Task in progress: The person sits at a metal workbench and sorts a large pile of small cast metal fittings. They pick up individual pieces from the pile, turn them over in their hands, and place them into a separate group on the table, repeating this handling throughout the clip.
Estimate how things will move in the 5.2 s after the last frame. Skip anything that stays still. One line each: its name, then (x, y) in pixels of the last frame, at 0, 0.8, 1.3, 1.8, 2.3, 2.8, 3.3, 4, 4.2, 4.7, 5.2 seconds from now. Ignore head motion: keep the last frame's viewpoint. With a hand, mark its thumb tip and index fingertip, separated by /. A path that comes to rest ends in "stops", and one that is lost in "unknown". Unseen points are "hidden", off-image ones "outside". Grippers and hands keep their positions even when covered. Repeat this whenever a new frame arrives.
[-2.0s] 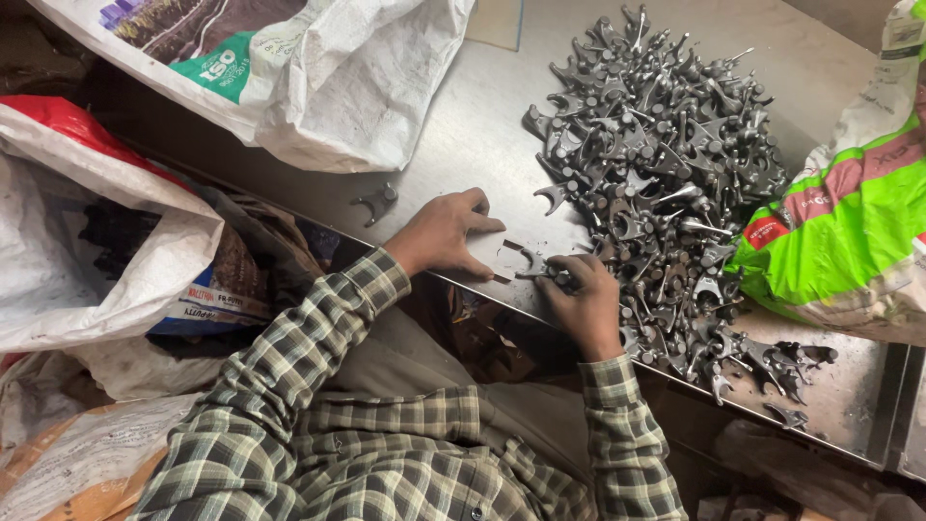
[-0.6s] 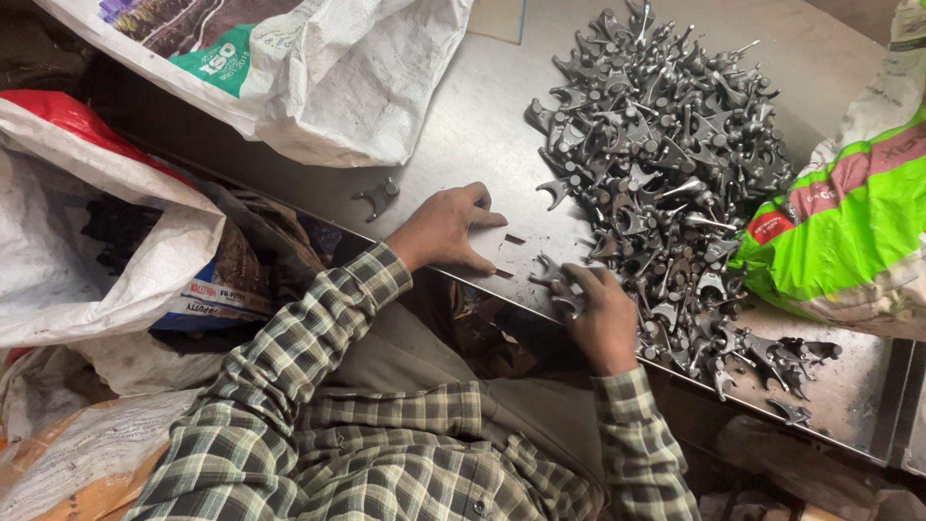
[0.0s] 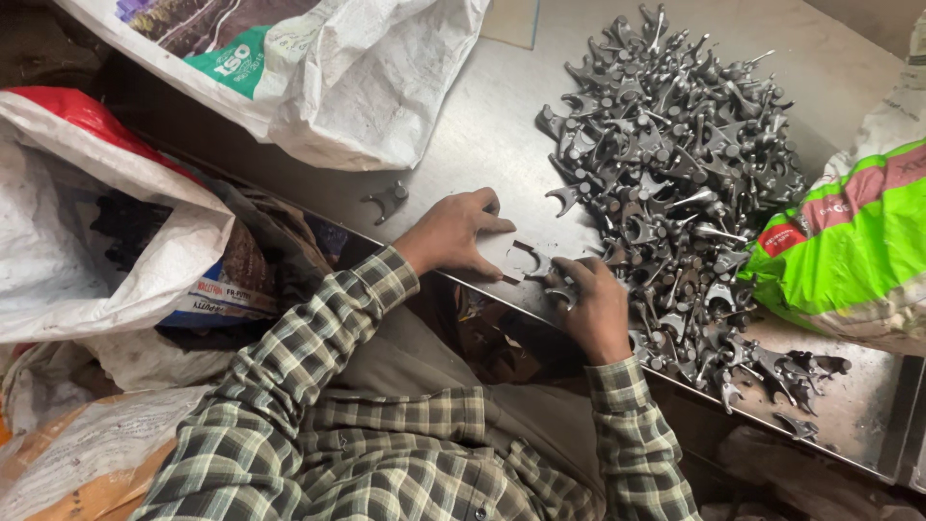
gray cast metal fork: hidden hidden hidden (580, 295) (556, 272) (544, 266) hidden hidden hidden hidden hidden
gray cast metal fork: hidden hidden (600, 255) (600, 255) (600, 255) (600, 255) (599, 260) (549, 265) (541, 264) (537, 262) hidden
right hand: (550, 286)/(555, 261) (574, 267)/(588, 259) (658, 213)/(672, 198) (618, 292)/(621, 262) (561, 285)/(571, 265) (545, 281)/(557, 262) (597, 271)/(603, 249) (546, 282)/(556, 259) (542, 281)/(550, 257) (537, 276)/(544, 252) (655, 264)/(664, 256)

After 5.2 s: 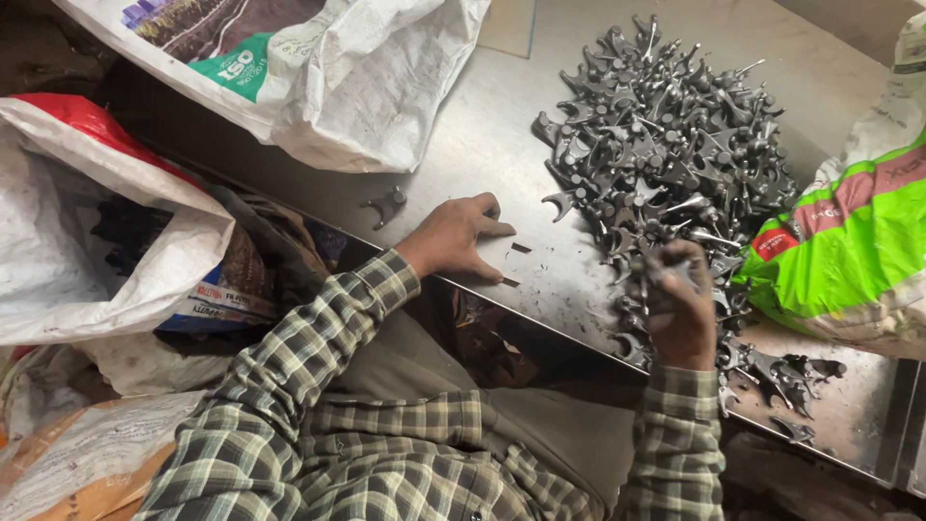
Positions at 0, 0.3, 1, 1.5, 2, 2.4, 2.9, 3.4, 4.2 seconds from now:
gray cast metal fork: hidden hidden (558, 284) (546, 270) (534, 266) hidden hidden hidden hidden
right hand: (651, 268)/(660, 261) (646, 265)/(631, 231) (557, 293)/(564, 275) (544, 284)/(558, 261) (551, 290)/(548, 268) (686, 297)/(672, 277) (616, 216)/(616, 167) (620, 341)/(677, 306) (602, 290)/(614, 274)

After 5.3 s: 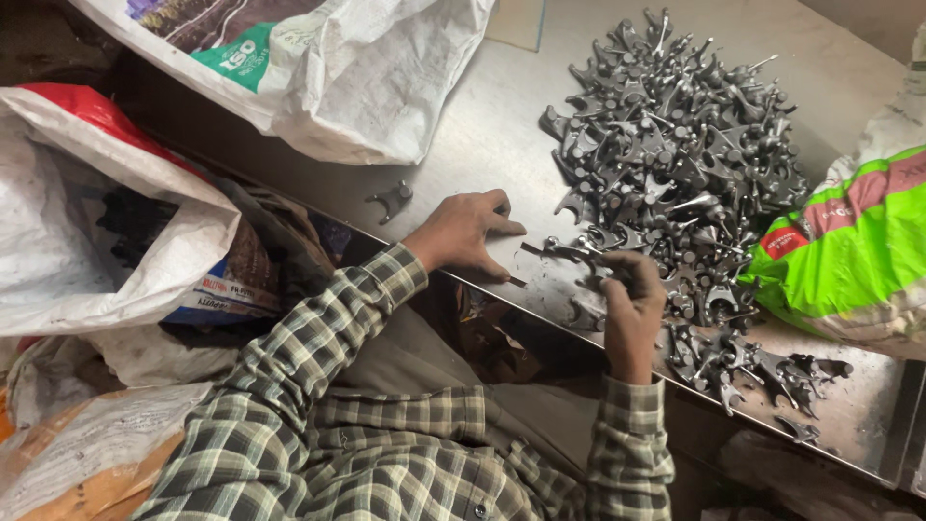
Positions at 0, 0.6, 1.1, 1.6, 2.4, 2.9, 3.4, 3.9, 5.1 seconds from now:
gray cast metal fork: hidden (562, 267) (550, 263) (541, 260) hidden hidden hidden hidden hidden
gray cast metal fork: hidden hidden hidden hidden (584, 310) (547, 267) hidden hidden hidden
right hand: (595, 275)/(600, 258) (564, 268)/(582, 257) (552, 279)/(562, 262) (543, 276)/(552, 254) (587, 324)/(587, 297) (550, 283)/(557, 259) (607, 291)/(604, 272) (591, 287)/(614, 272) (677, 325)/(682, 277)

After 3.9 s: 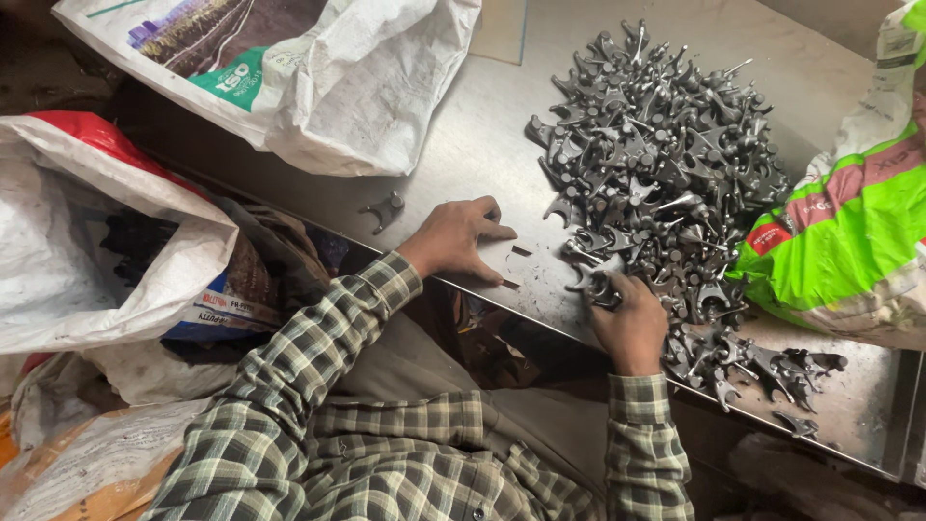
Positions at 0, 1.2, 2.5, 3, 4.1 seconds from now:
right hand: (587, 291)/(609, 276) (672, 325)/(675, 278) (571, 273)/(562, 247) (558, 296)/(568, 273) (557, 291)/(572, 269)

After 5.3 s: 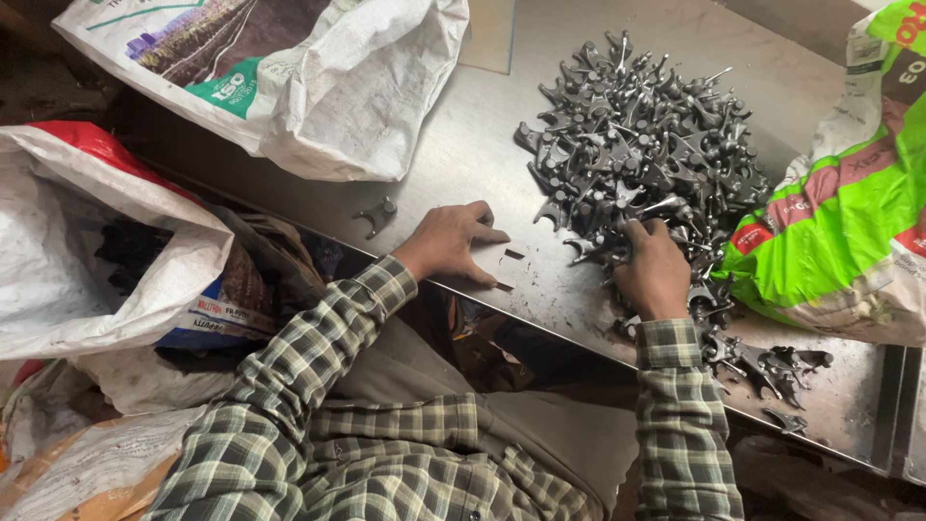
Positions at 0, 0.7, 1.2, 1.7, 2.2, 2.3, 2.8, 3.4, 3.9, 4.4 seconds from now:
gray cast metal fork: hidden (579, 247) (579, 247) (579, 247) (577, 249) (567, 259) (536, 271) hidden hidden hidden
right hand: (628, 263)/(624, 227) (576, 286)/(586, 276) (551, 289)/(550, 265) (550, 285)/(554, 260) (587, 268)/(591, 242) (575, 267)/(579, 248) (540, 285)/(545, 268) (563, 285)/(567, 264) (784, 336)/(776, 303) (686, 287)/(732, 272)

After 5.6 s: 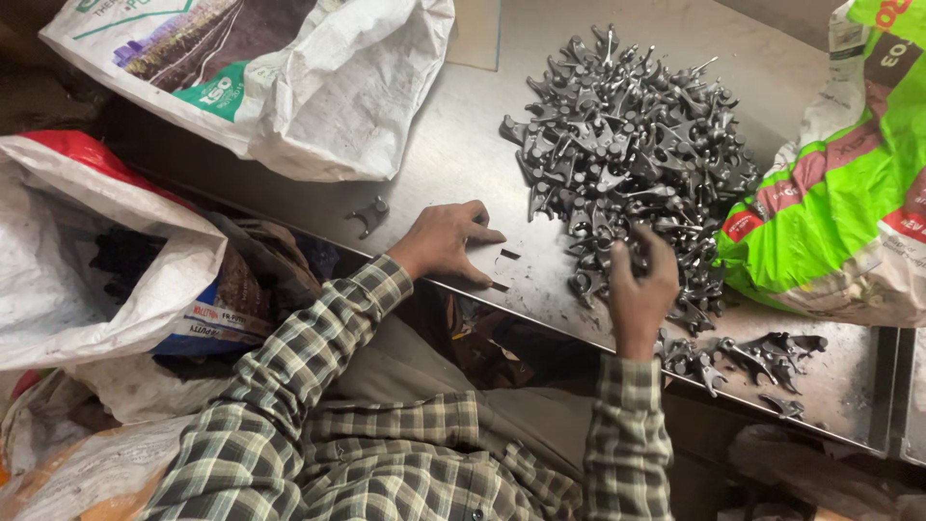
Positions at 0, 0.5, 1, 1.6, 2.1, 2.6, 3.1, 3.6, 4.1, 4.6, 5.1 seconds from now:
gray cast metal fork: hidden (554, 292) (552, 280) (525, 282) hidden hidden hidden hidden hidden hidden hidden
gray cast metal fork: hidden hidden hidden hidden hidden hidden (566, 293) (532, 275) (526, 274) hidden hidden
right hand: (616, 246)/(630, 230) (534, 295)/(544, 279) (540, 292)/(565, 272) (531, 291)/(535, 269) (544, 286)/(556, 269) (551, 286)/(556, 269) (569, 302)/(583, 287) (534, 287)/(542, 270) (534, 292)/(542, 271) (648, 310)/(665, 301) (608, 312)/(615, 299)

